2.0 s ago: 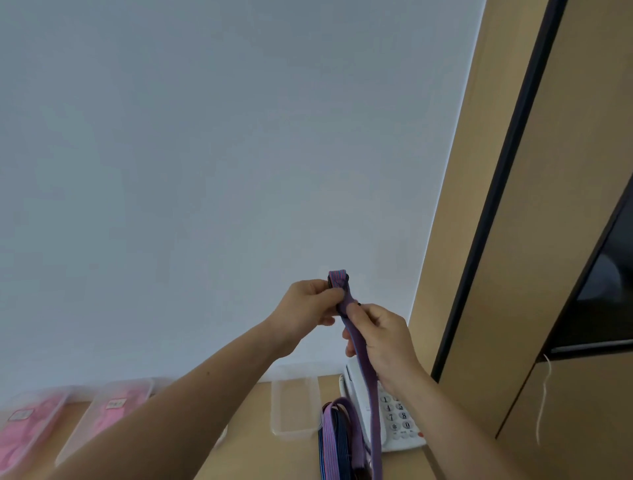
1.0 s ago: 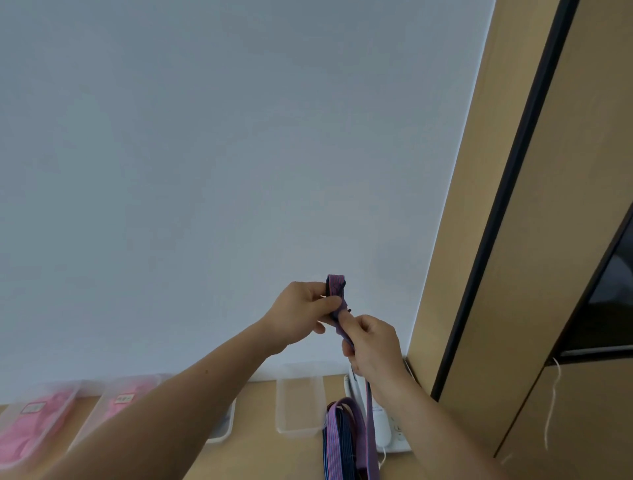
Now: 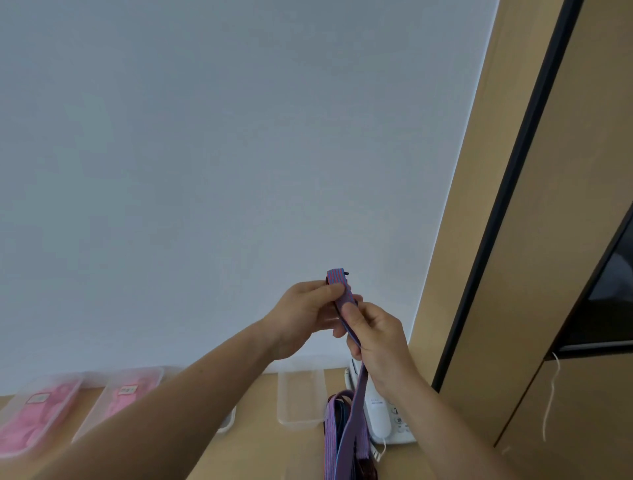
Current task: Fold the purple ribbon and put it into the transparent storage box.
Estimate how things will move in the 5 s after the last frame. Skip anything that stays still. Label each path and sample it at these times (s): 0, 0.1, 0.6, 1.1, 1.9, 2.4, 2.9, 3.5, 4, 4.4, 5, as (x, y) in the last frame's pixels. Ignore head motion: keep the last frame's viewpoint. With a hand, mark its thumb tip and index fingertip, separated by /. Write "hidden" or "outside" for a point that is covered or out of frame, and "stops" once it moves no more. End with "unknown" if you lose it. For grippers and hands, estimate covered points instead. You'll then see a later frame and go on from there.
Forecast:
purple striped ribbon with hooks: (348, 322) (346, 322) (340, 319) (341, 321) (349, 312) (347, 312) (347, 320) (355, 318) (345, 322) (356, 332) (341, 311)
left hand: (342, 287)/(357, 304) (339, 287)/(350, 294) (325, 289)/(338, 292) (329, 292)/(334, 298) (335, 284)/(351, 294) (338, 294)/(341, 281) (332, 296)/(331, 287) (336, 290)/(352, 307) (339, 305)/(343, 290) (340, 312)/(351, 298) (337, 295)/(346, 307)
right hand: (345, 302)/(340, 322) (342, 303)/(341, 328) (337, 304)/(342, 333) (339, 302)/(339, 332) (351, 302)/(347, 324) (349, 302)/(349, 334) (350, 301)/(338, 330) (357, 303)/(350, 333) (353, 317)/(346, 348) (361, 303)/(340, 340) (343, 306)/(338, 325)

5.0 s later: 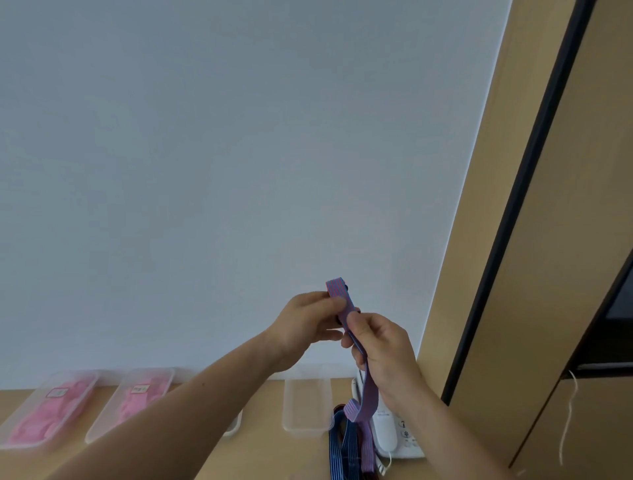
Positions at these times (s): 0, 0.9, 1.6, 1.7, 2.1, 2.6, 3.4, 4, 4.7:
purple striped ribbon with hooks: (346, 317) (365, 327) (356, 311) (355, 309) (358, 315) (366, 331) (353, 300) (371, 324) (358, 311)
left hand: (343, 301)/(352, 313) (352, 307)/(358, 293) (352, 297)/(360, 316) (348, 298)/(356, 307) (350, 306)/(351, 306) (338, 318)/(358, 298) (354, 303)/(353, 288) (362, 312)/(363, 291) (344, 298)/(351, 298)
right hand: (349, 313)/(343, 331) (372, 296)/(350, 335) (361, 307)/(352, 335) (361, 310)/(352, 338) (367, 308)/(354, 340) (368, 304)/(352, 338) (358, 314)/(358, 344) (381, 300)/(357, 338) (360, 315)/(362, 334)

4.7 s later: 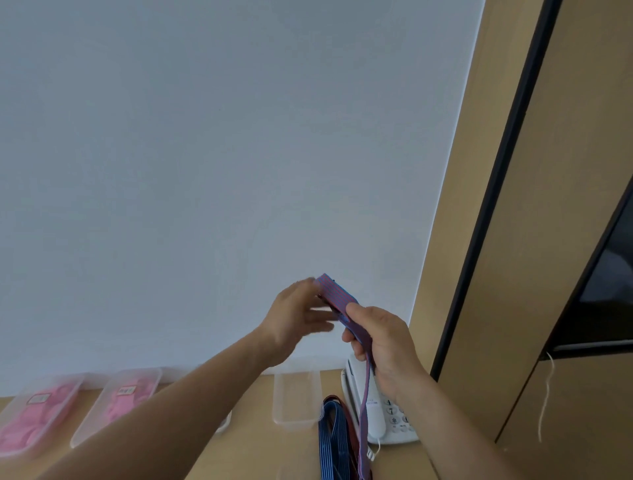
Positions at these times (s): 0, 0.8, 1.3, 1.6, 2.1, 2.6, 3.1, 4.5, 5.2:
purple striped ribbon with hooks: (342, 303) (336, 299) (346, 313) (348, 321) (343, 292) (348, 293) (347, 316) (352, 309) (344, 316)
left hand: (328, 291)/(336, 291) (331, 289)/(337, 291) (332, 314)/(341, 286) (324, 312)/(342, 290) (342, 293)/(349, 298) (345, 300)/(342, 270) (324, 311)/(341, 279) (316, 314)/(346, 285) (339, 311)/(342, 314)
right hand: (344, 307)/(346, 326) (341, 313)/(342, 335) (357, 291)/(338, 331) (351, 296)/(342, 333) (353, 299)/(346, 330) (354, 300)/(342, 330) (359, 295)/(335, 326) (367, 288)/(332, 320) (336, 336)/(351, 302)

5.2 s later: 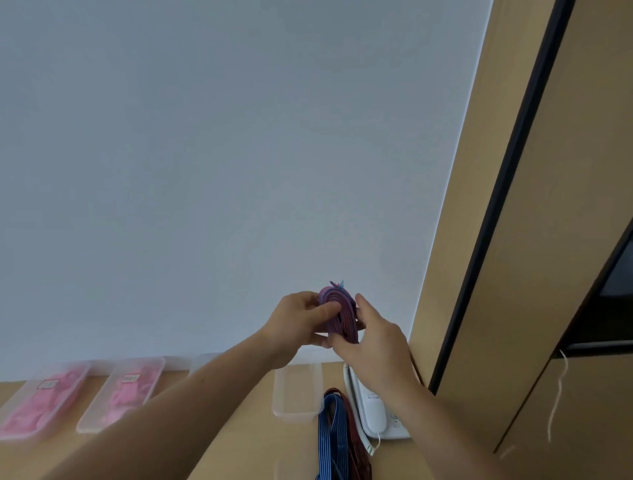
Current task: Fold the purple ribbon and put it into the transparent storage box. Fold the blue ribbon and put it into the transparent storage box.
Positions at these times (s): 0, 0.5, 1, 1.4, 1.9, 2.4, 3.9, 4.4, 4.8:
purple striped ribbon with hooks: (340, 311) (317, 343) (279, 339) (274, 358) (272, 355) (275, 359) (293, 382) stops
blue striped ribbon with hooks: (332, 441) (332, 441) (332, 441) (332, 441) (332, 441) (332, 441) (332, 465) (330, 461) (331, 453)
left hand: (336, 306)/(339, 309) (312, 332)/(307, 337) (285, 330)/(294, 343) (276, 371)/(272, 379) (273, 379)/(274, 380) (278, 372)/(278, 370) (310, 450)/(313, 445) (320, 471)/(318, 472) (321, 476)/(320, 472)
right hand: (332, 331)/(350, 297) (318, 345)/(333, 343) (292, 348)/(303, 347) (288, 365)/(293, 368) (283, 378)/(286, 374) (288, 371)/(297, 372) (337, 475)/(340, 467) (335, 455)/(349, 451) (344, 433)/(357, 436)

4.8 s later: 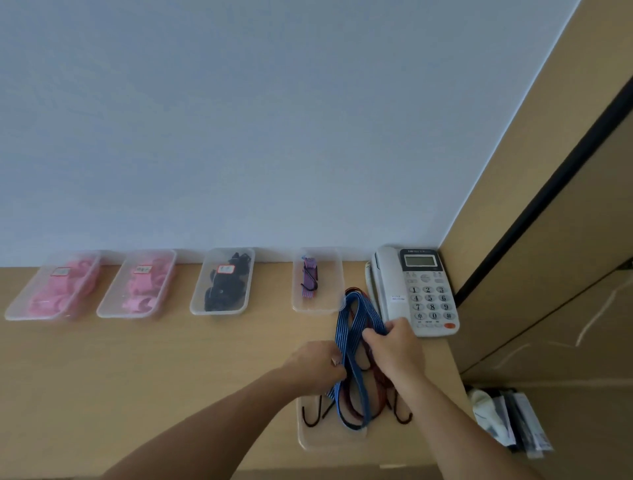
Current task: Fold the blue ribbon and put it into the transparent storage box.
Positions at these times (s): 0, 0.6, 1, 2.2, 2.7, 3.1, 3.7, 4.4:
blue striped ribbon with hooks: (352, 348) (391, 287) (444, 248) (437, 235) (418, 233) (416, 229) (437, 237) (425, 225)
left hand: (341, 367)/(339, 362) (398, 220)/(402, 221) (427, 207)/(434, 203) (406, 168)/(419, 169) (379, 146)/(399, 168) (385, 168)/(401, 169) (383, 193)/(417, 190) (404, 171)/(410, 180)
right hand: (367, 331)/(379, 334) (427, 232)/(423, 210) (446, 201)/(449, 184) (421, 184)/(416, 196) (399, 200)/(387, 218) (402, 201)/(392, 228) (427, 165)/(388, 214) (421, 189)/(400, 220)

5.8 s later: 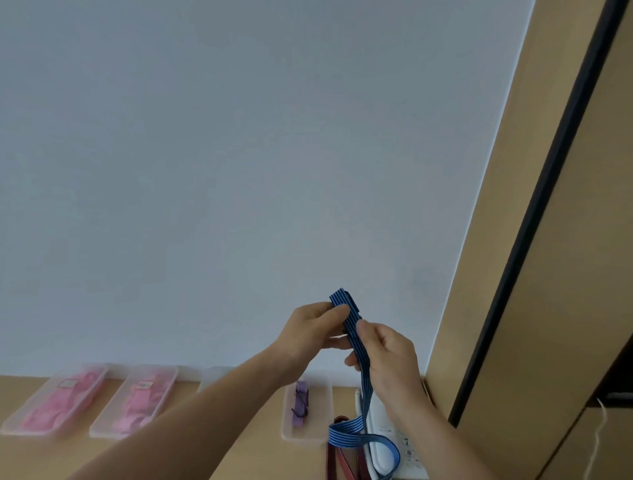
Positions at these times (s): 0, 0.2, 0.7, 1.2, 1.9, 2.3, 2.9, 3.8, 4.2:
blue striped ribbon with hooks: (358, 346) (355, 344) (378, 357) (378, 347) (368, 339) (381, 345) (375, 339) (382, 332) (376, 328)
left hand: (346, 306)/(357, 323) (343, 307)/(352, 313) (365, 318)/(371, 311) (346, 312)/(366, 298) (361, 305)/(365, 296) (364, 313)/(372, 293) (349, 310)/(350, 282) (362, 303)/(378, 280) (340, 301)/(351, 263)
right hand: (361, 320)/(348, 334) (359, 322)/(350, 348) (378, 317)/(361, 348) (371, 314)/(361, 333) (368, 322)/(364, 351) (385, 304)/(365, 336) (371, 313)/(361, 329) (398, 286)/(363, 326) (376, 297)/(360, 315)

